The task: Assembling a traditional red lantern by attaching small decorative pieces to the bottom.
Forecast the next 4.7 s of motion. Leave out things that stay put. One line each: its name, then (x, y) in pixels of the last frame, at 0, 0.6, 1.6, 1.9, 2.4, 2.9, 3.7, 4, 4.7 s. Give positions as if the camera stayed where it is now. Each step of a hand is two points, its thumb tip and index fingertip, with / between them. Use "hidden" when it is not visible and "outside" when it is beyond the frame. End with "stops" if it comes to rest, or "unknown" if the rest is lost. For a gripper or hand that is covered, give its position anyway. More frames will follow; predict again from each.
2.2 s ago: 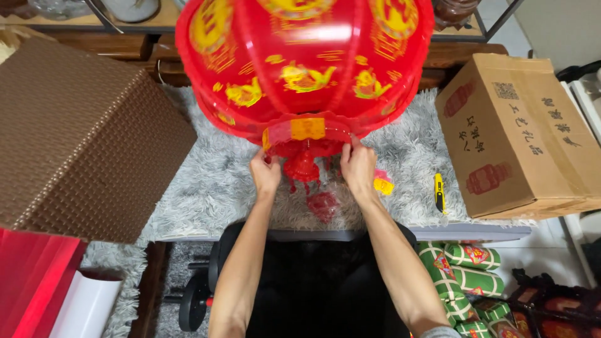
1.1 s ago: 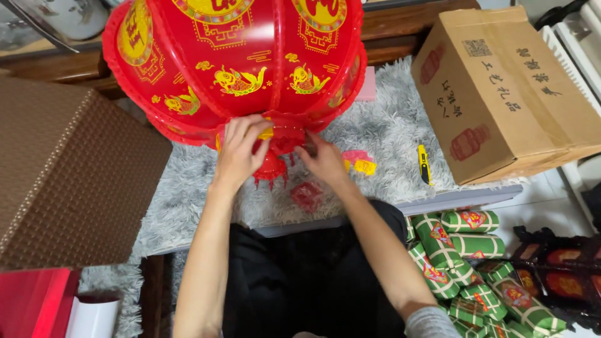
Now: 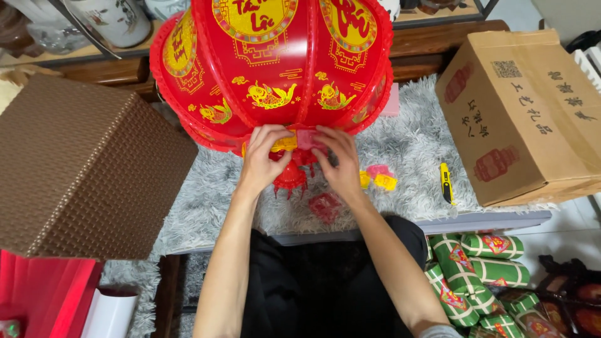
large red lantern with gold fish designs: (272, 70) (272, 73) (261, 64) (249, 71) (239, 80) stops
small pink decorative piece: (308, 139) (304, 137) (291, 129) (287, 131) (276, 128) (269, 129) (270, 128) (271, 131) (276, 132)
left hand: (289, 151)/(294, 135) (294, 146)/(301, 138) (277, 138)/(281, 125) (275, 144)/(277, 133) (265, 141)/(263, 127) (267, 142)/(258, 127) (267, 141)/(260, 130) (267, 143)/(263, 128) (277, 136)/(280, 134)
right hand: (312, 147)/(313, 136) (314, 146)/(311, 134) (305, 137)/(302, 125) (304, 136)/(299, 127) (297, 130)/(288, 119) (280, 132)/(272, 122) (281, 132)/(276, 120) (281, 137)/(277, 125) (287, 138)/(284, 132)

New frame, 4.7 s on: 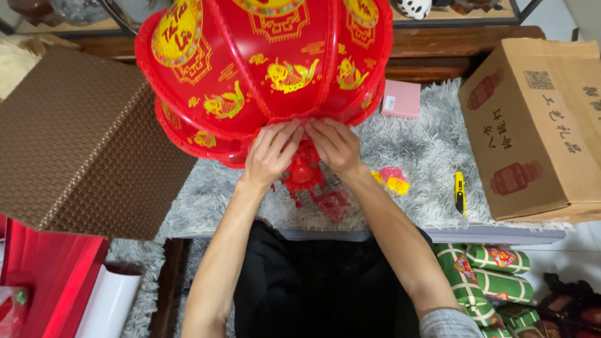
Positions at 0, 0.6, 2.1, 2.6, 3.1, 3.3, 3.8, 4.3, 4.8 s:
large red lantern with gold fish designs: (263, 70) (263, 71) (297, 77) (308, 75) (313, 68) (312, 69) (310, 67) (306, 68) (305, 67)
small pink decorative piece: (299, 127) (308, 130) (292, 151) hidden hidden hidden hidden hidden hidden
small yellow decorative piece: (377, 177) (377, 177) (377, 177) (371, 179) (389, 167) (416, 149) (333, 131) (312, 131) (312, 130)
left hand: (300, 132)/(302, 129) (297, 141)/(304, 132) (289, 160)/(295, 152) (282, 150)/(295, 138) (296, 139)/(300, 124) (297, 136)/(300, 119) (296, 143)/(298, 126) stops
right hand: (309, 134)/(306, 128) (329, 135)/(336, 121) (361, 156)/(364, 143) (378, 177)/(371, 169) (389, 169)/(391, 162) (413, 144)/(418, 137) (332, 145)/(333, 124) (314, 138)/(313, 129) (314, 139)/(311, 133)

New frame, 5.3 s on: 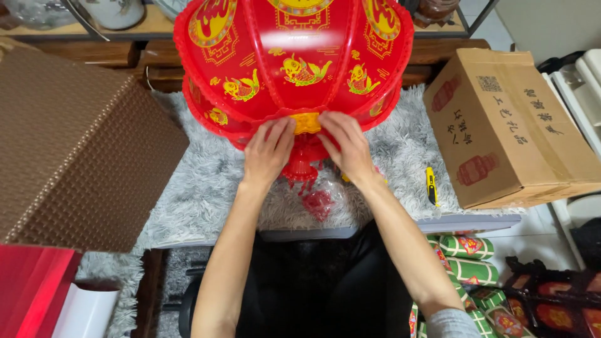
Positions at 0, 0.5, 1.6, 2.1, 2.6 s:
large red lantern with gold fish designs: (293, 61) (292, 61) (295, 65) (294, 68) (302, 70)
small yellow decorative piece: (305, 123) (297, 128) (303, 135) (303, 134) (311, 136)
right hand: (318, 133)/(317, 119) (310, 133)/(305, 130) (314, 138)/(315, 128) (315, 136)/(313, 128) (316, 143)/(317, 135)

